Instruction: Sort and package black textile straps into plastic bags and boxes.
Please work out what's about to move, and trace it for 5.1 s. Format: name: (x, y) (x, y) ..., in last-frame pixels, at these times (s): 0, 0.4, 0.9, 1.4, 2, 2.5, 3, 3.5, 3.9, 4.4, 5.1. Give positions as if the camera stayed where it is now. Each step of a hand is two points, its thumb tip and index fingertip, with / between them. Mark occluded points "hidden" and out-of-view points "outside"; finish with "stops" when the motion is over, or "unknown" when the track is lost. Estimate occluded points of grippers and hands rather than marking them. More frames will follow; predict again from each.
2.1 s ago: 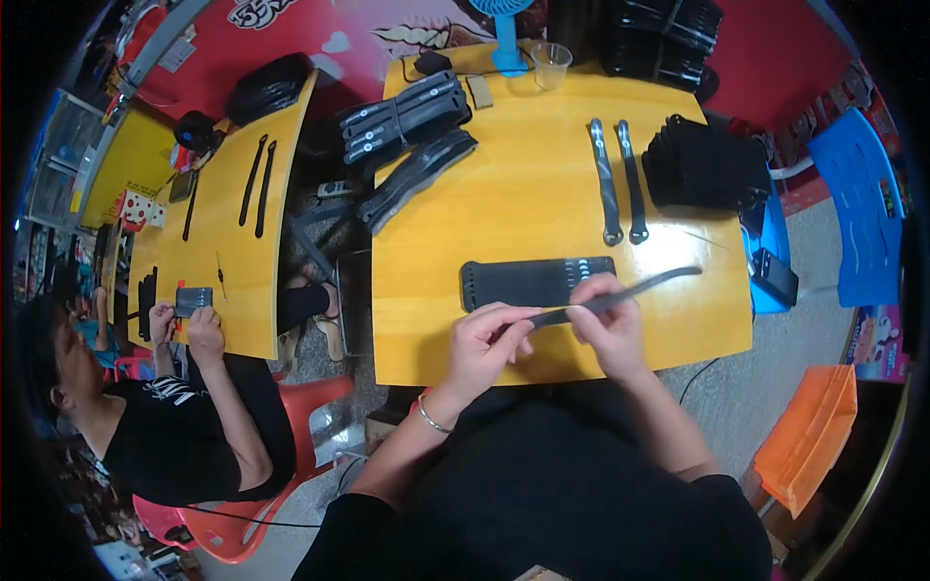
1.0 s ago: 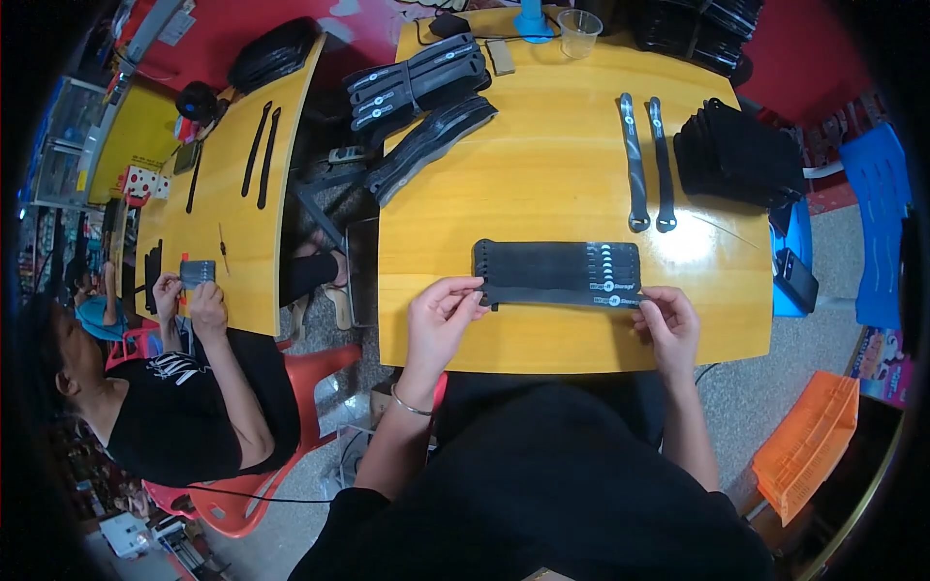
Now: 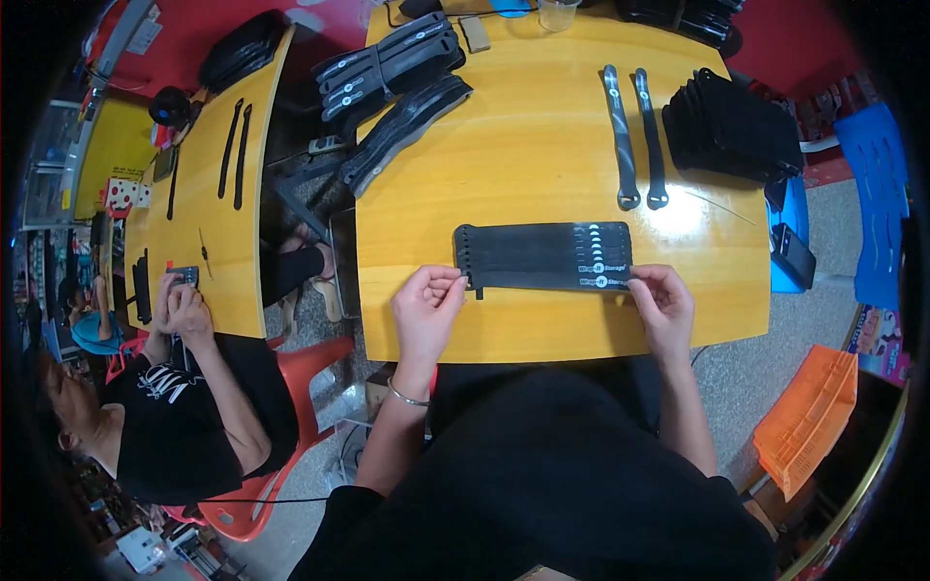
black strap with white logo: (622, 135) (622, 135) (622, 135) (622, 135) (622, 135) (622, 135) (622, 135) (622, 135) (622, 135) (616, 132) (572, 304)
left hand: (466, 276)/(462, 273) (466, 276)/(461, 273) (464, 277)/(459, 275) (464, 277)/(458, 274) (465, 277)/(459, 274) (465, 277)/(460, 275) (465, 277)/(462, 276) (525, 316)/(528, 271) (540, 333)/(537, 267) (559, 315)/(568, 273) (501, 301)/(507, 295)
right hand: (635, 279)/(637, 267) (633, 277)/(635, 265) (629, 271)/(635, 260) (627, 268)/(641, 258) (628, 267)/(643, 257) (628, 269)/(643, 259) (626, 267)/(643, 261) (545, 339)/(557, 282) (580, 329)/(620, 271) (619, 158)/(632, 131) (604, 311)/(606, 300)

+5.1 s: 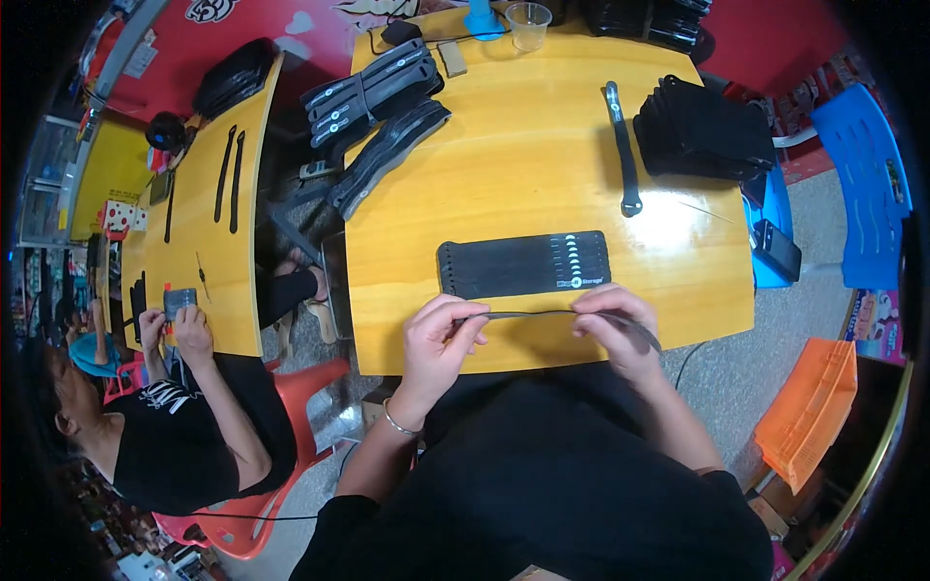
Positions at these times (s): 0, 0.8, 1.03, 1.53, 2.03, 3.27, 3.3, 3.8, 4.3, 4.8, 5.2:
black strap with white logo: (552, 312) (533, 305) (530, 297) stops
left hand: (484, 313)/(489, 307) (448, 309)/(456, 295) (452, 300)/(451, 284) (452, 298)/(446, 294) (452, 296)/(448, 292) (448, 298)/(445, 297) (448, 298)/(445, 297) (448, 299)/(446, 298) (447, 300)/(445, 298) (448, 299)/(445, 299) (453, 307)/(447, 285)
right hand: (584, 317)/(584, 307) (622, 298)/(621, 283) (619, 292)/(620, 278) (616, 285)/(627, 280) (613, 282)/(627, 280) (609, 281)/(622, 280) (610, 281)/(622, 280) (610, 281)/(622, 280) (610, 281)/(622, 278) (609, 281)/(624, 272) (610, 290)/(620, 268)

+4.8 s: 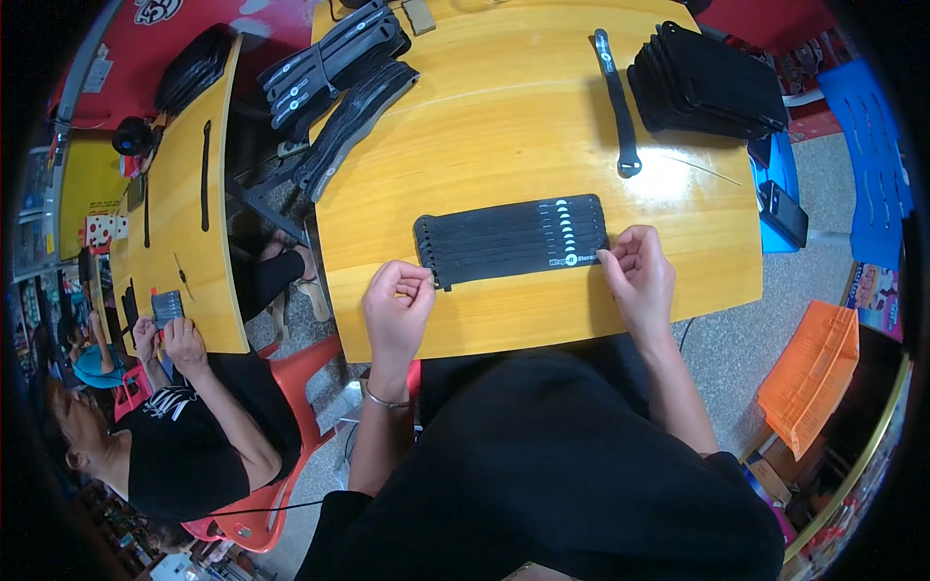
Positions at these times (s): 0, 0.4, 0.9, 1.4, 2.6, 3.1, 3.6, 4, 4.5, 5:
black strap with white logo: (620, 102) (620, 102) (620, 102) (599, 98) (526, 296) (517, 278) stops
left hand: (432, 276)/(429, 276) (437, 286)/(428, 262) (520, 318)/(497, 252) (509, 297)/(501, 259) (442, 300)/(450, 288) (433, 281)/(433, 272) stops
right hand: (606, 249)/(623, 239) (607, 258)/(617, 235) (603, 283)/(613, 244) (610, 125)/(618, 101) (621, 279)/(612, 268) (616, 261)/(613, 250) (612, 258)/(623, 251) stops

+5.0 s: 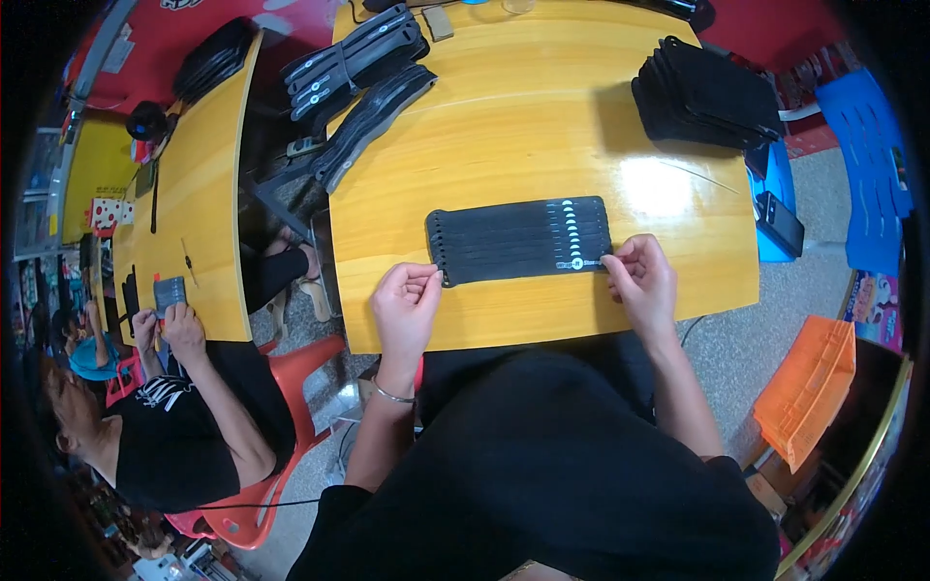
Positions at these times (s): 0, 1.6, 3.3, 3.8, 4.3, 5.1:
black strap with white logo: (523, 270) (523, 269) (533, 288) (533, 288) (537, 284) (524, 265)
left hand: (442, 273)/(438, 269) (441, 274)/(439, 272) outside outside (496, 293)/(487, 240) (455, 234)/(429, 202)

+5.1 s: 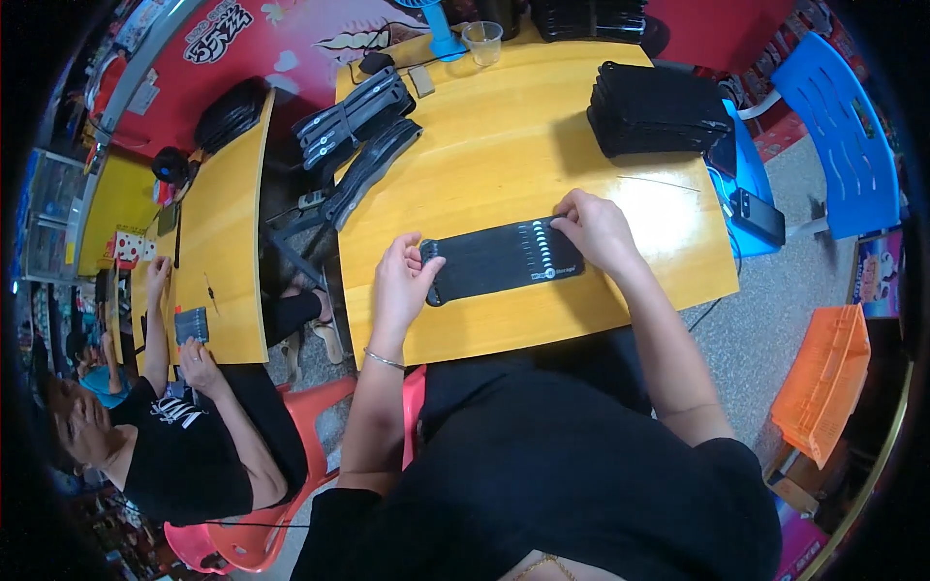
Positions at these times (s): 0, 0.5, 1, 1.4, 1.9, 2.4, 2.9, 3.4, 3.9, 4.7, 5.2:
sheet of overlapping black straps: (500, 259) (498, 258) (520, 270) (507, 229) (476, 186) (471, 190) (460, 192) (484, 195) (555, 231) (632, 228) (671, 161)
left hand: (447, 262)/(424, 236) (435, 248)/(426, 250) (427, 249)/(436, 249) (451, 200)/(430, 187) (448, 222)/(453, 197) (467, 194)/(458, 155) (453, 205)/(434, 170) (440, 198)/(436, 185) (492, 220)/(488, 213) (552, 218)/(551, 203) (604, 134)/(598, 131)
right hand: (562, 220)/(570, 210) (564, 235)/(576, 212) (593, 239)/(596, 234) (585, 187)/(578, 183) (525, 205)/(513, 170) (469, 181)/(471, 140) (487, 189)/(491, 149) (547, 179)/(555, 161) (632, 210)/(634, 198) (724, 186)/(727, 197) (748, 122)/(748, 138)

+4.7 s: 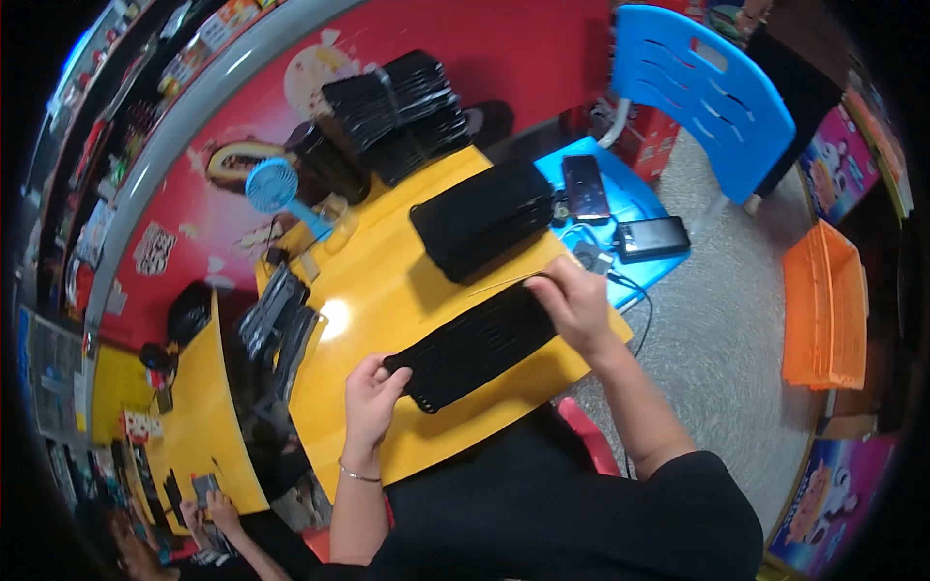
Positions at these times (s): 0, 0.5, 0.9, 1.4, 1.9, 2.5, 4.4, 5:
sheet of overlapping black straps: (478, 346) (485, 271) (463, 182) (461, 169) (470, 186) (477, 196) stops
left hand: (406, 366)/(403, 354) (411, 288)/(413, 284) (396, 209)/(393, 199) (389, 208)/(388, 191) (403, 202)/(403, 187) (417, 209)/(412, 191) (416, 226)/(411, 216) (306, 225)/(324, 216)
right hand: (529, 278)/(545, 280) (545, 190)/(556, 203) (536, 118)/(537, 115) (555, 128)/(545, 119) (546, 147)/(541, 138) (541, 164)/(543, 150) (535, 174)/(541, 160) (534, 171)/(537, 166)

